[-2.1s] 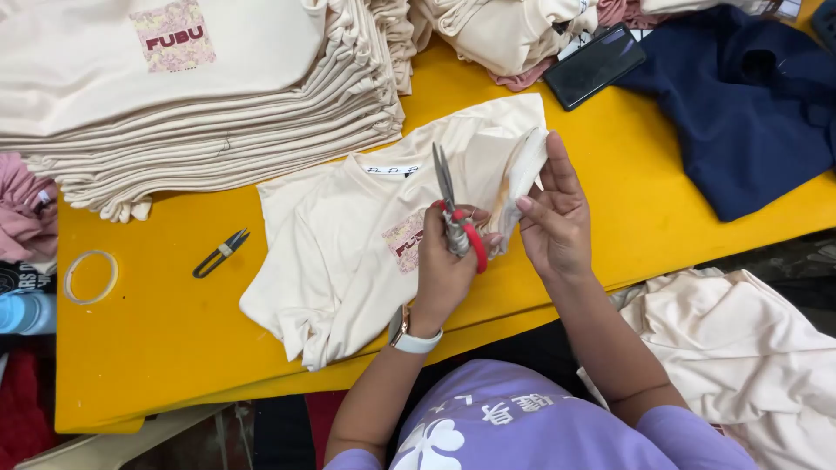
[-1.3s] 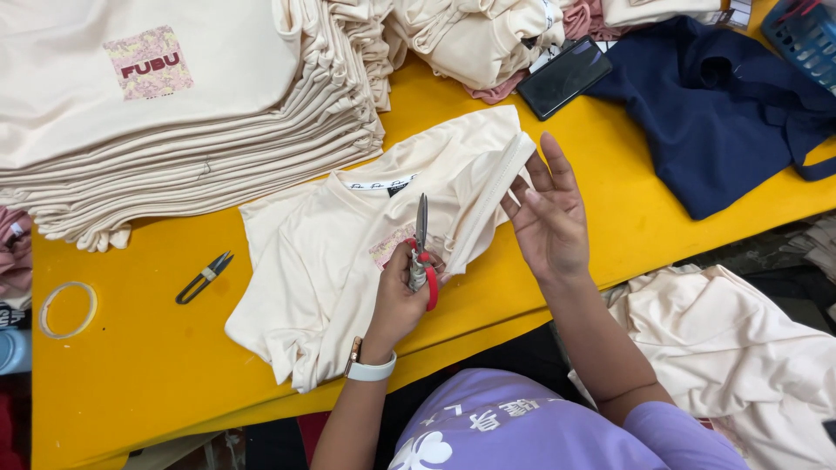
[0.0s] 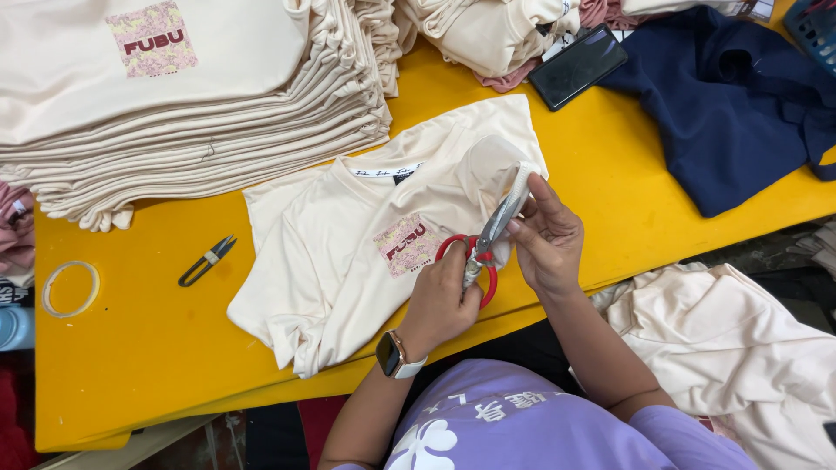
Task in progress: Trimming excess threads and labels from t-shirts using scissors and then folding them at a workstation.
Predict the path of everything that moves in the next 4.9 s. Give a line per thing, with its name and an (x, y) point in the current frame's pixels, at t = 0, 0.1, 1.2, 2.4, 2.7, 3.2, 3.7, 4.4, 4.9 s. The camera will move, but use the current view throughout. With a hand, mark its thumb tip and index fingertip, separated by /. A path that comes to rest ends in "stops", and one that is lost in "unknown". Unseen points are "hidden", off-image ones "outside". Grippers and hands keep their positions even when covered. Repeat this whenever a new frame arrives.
red-handled scissors: (481, 252) (480, 252) (492, 247) (486, 252) (481, 260) (493, 250) (486, 262) (473, 248) (449, 202)
left hand: (472, 285)/(471, 260) (471, 286)/(471, 261) (490, 285)/(485, 257) (484, 289)/(485, 261) (478, 293)/(475, 268) (487, 289)/(487, 263) (482, 295)/(480, 268) (481, 285)/(477, 251) (458, 222)/(452, 200)
right hand: (509, 225)/(536, 181) (512, 224)/(537, 182) (510, 229)/(536, 185) (511, 222)/(520, 182) (510, 231)/(523, 180) (515, 230)/(527, 188) (511, 232)/(527, 186) (514, 229)/(527, 182) (542, 297)/(512, 259)

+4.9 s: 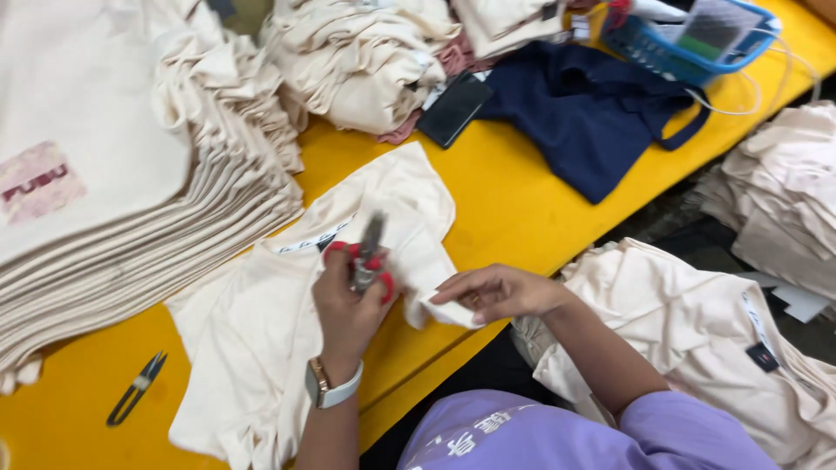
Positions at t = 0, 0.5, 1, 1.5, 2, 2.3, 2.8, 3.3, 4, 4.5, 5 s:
red-handled scissors: (366, 260) (349, 267) (333, 260) (410, 302) (417, 293) (417, 295) (401, 299) (411, 309) (402, 305) (413, 308) (396, 302)
left hand: (380, 276)/(367, 258) (367, 291)/(356, 271) (364, 275)/(346, 254) (418, 330)/(404, 310) (419, 327)/(410, 305) (421, 330)/(412, 306) (413, 329)/(401, 306) (419, 342)/(407, 324) (417, 327)/(405, 303) (422, 340)/(410, 322) (416, 329)/(404, 299)
right hand: (472, 322)/(437, 295) (460, 335)/(417, 307) (442, 254)/(445, 207) (429, 259)/(433, 207) (430, 264)/(436, 213) (430, 265)/(434, 215) (429, 259)/(435, 206) (426, 264)/(433, 202) stops

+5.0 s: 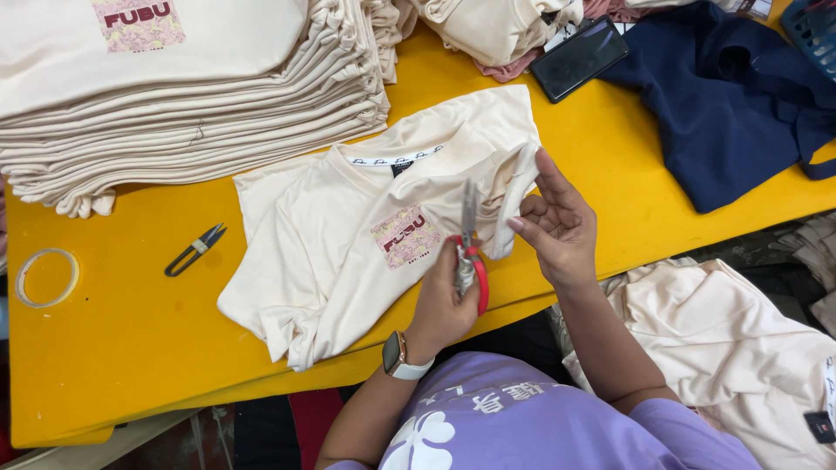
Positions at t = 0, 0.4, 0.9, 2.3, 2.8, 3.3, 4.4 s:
red-handled scissors: (466, 248) (469, 258) (481, 256) (488, 253) (489, 248) (485, 258) (486, 244)
left hand: (479, 282)/(476, 247) (475, 290)/(467, 263) (478, 288)/(474, 265) (486, 289)/(482, 266) (491, 282)/(489, 255) (486, 292)/(481, 266) (486, 277)/(481, 251)
right hand: (512, 221)/(545, 156) (511, 219)/(534, 166) (507, 222)/(531, 171) (510, 224)/(531, 176) (505, 233)/(525, 180) (510, 229)/(527, 183) (508, 235)/(523, 187)

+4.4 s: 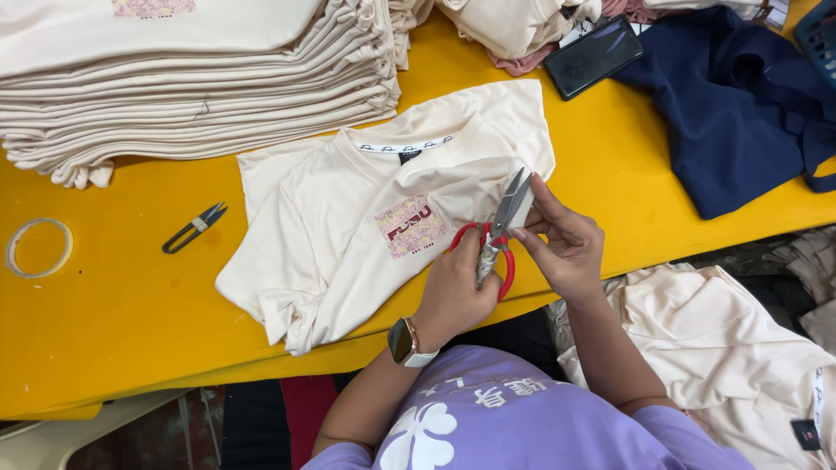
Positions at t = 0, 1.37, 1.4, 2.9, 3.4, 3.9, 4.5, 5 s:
red-handled scissors: (495, 239) (168, 261) stops
cream FUBU t-shirt: (379, 213) (426, 212) (426, 213) (442, 207) (432, 199) (449, 180) (445, 192) (448, 199)
left hand: (492, 272)/(488, 246) (318, 246)/(303, 230) (352, 251)/(336, 229) (419, 280)/(413, 256) (389, 272)/(392, 257) (394, 232)/(365, 192) (417, 244)/(382, 201) (401, 250)/(397, 234)
right hand: (515, 232)/(535, 184) (502, 198)/(494, 195) (489, 197)/(482, 195) (517, 254)/(506, 229) (500, 238)/(477, 231) (557, 202)/(547, 191) (565, 203)/(530, 187) (619, 201)/(589, 235)

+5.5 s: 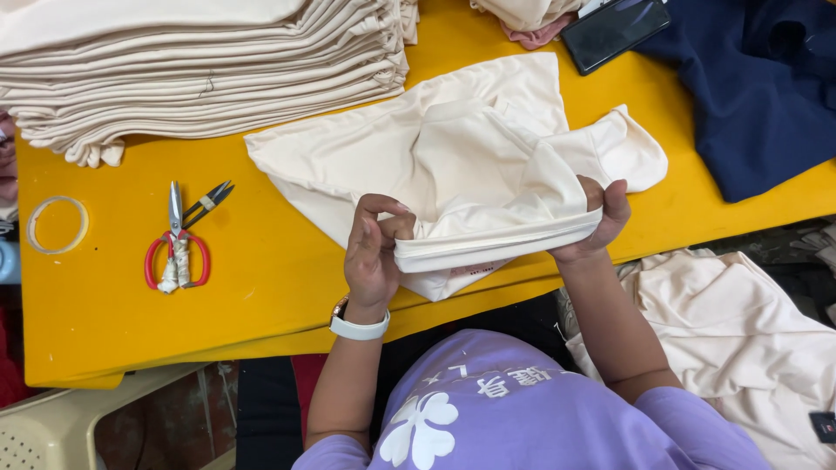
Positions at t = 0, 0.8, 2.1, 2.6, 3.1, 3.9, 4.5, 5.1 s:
red-handled scissors: (176, 238) (176, 230) (438, 202) (450, 244) (459, 236) (466, 234) stops
cream FUBU t-shirt: (460, 170) (461, 152) (454, 152) stops
left hand: (358, 221)/(397, 213) (185, 244)/(164, 245) (484, 215)/(457, 203) (452, 275)/(442, 250) (458, 266)/(454, 240) (464, 269)/(462, 243) (468, 270)/(465, 241) (473, 272)/(465, 245)
right hand: (627, 185)/(596, 218) (480, 192)/(523, 121) (480, 193)/(492, 145) (483, 205)/(504, 140) (484, 208)/(505, 142) (493, 204)/(510, 150) (501, 200)/(514, 152) (497, 195)/(509, 150)

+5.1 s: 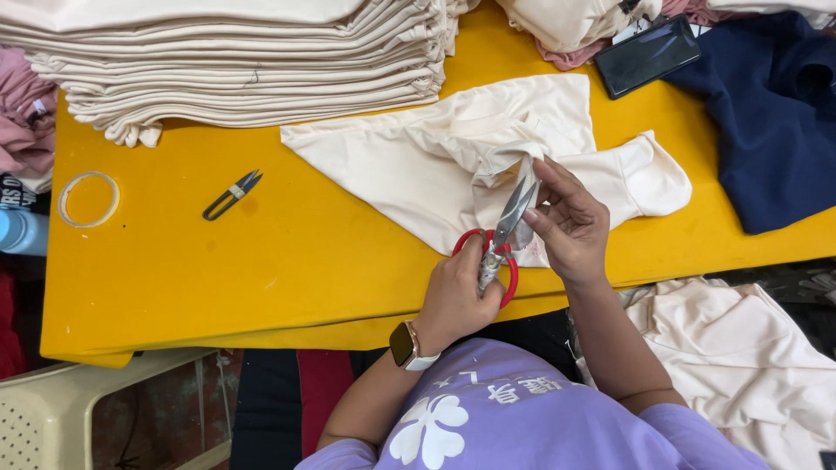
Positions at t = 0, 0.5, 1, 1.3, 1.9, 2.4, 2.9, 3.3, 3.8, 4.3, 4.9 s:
red-handled scissors: (498, 245) (455, 229) (496, 84) (444, 171) (477, 252) (491, 237) (494, 235) (473, 225) (459, 217) (472, 132) (462, 209)
cream FUBU t-shirt: (485, 167) (484, 165) (504, 166) (496, 162) (491, 161) (490, 162) (487, 164) (487, 164) (489, 162) (505, 160) (497, 158)
left hand: (495, 283)/(489, 256) (474, 255)/(458, 229) (510, 112)/(505, 78) (462, 198)/(451, 163) (469, 279)/(469, 259) (487, 269)/(484, 243) (491, 266)/(490, 242) (486, 251)/(482, 220) (494, 232)/(466, 210) (503, 156)/(489, 135) (499, 241)/(476, 201)
right hand: (525, 210)/(542, 167) (529, 207)/(543, 161) (547, 244)/(542, 208) (534, 206)/(550, 152) (521, 207)/(547, 159) (516, 210)/(545, 160) (516, 212)/(542, 161) (509, 220)/(545, 165) (524, 200)/(522, 177) (525, 217)/(525, 183) (518, 206)/(544, 153)

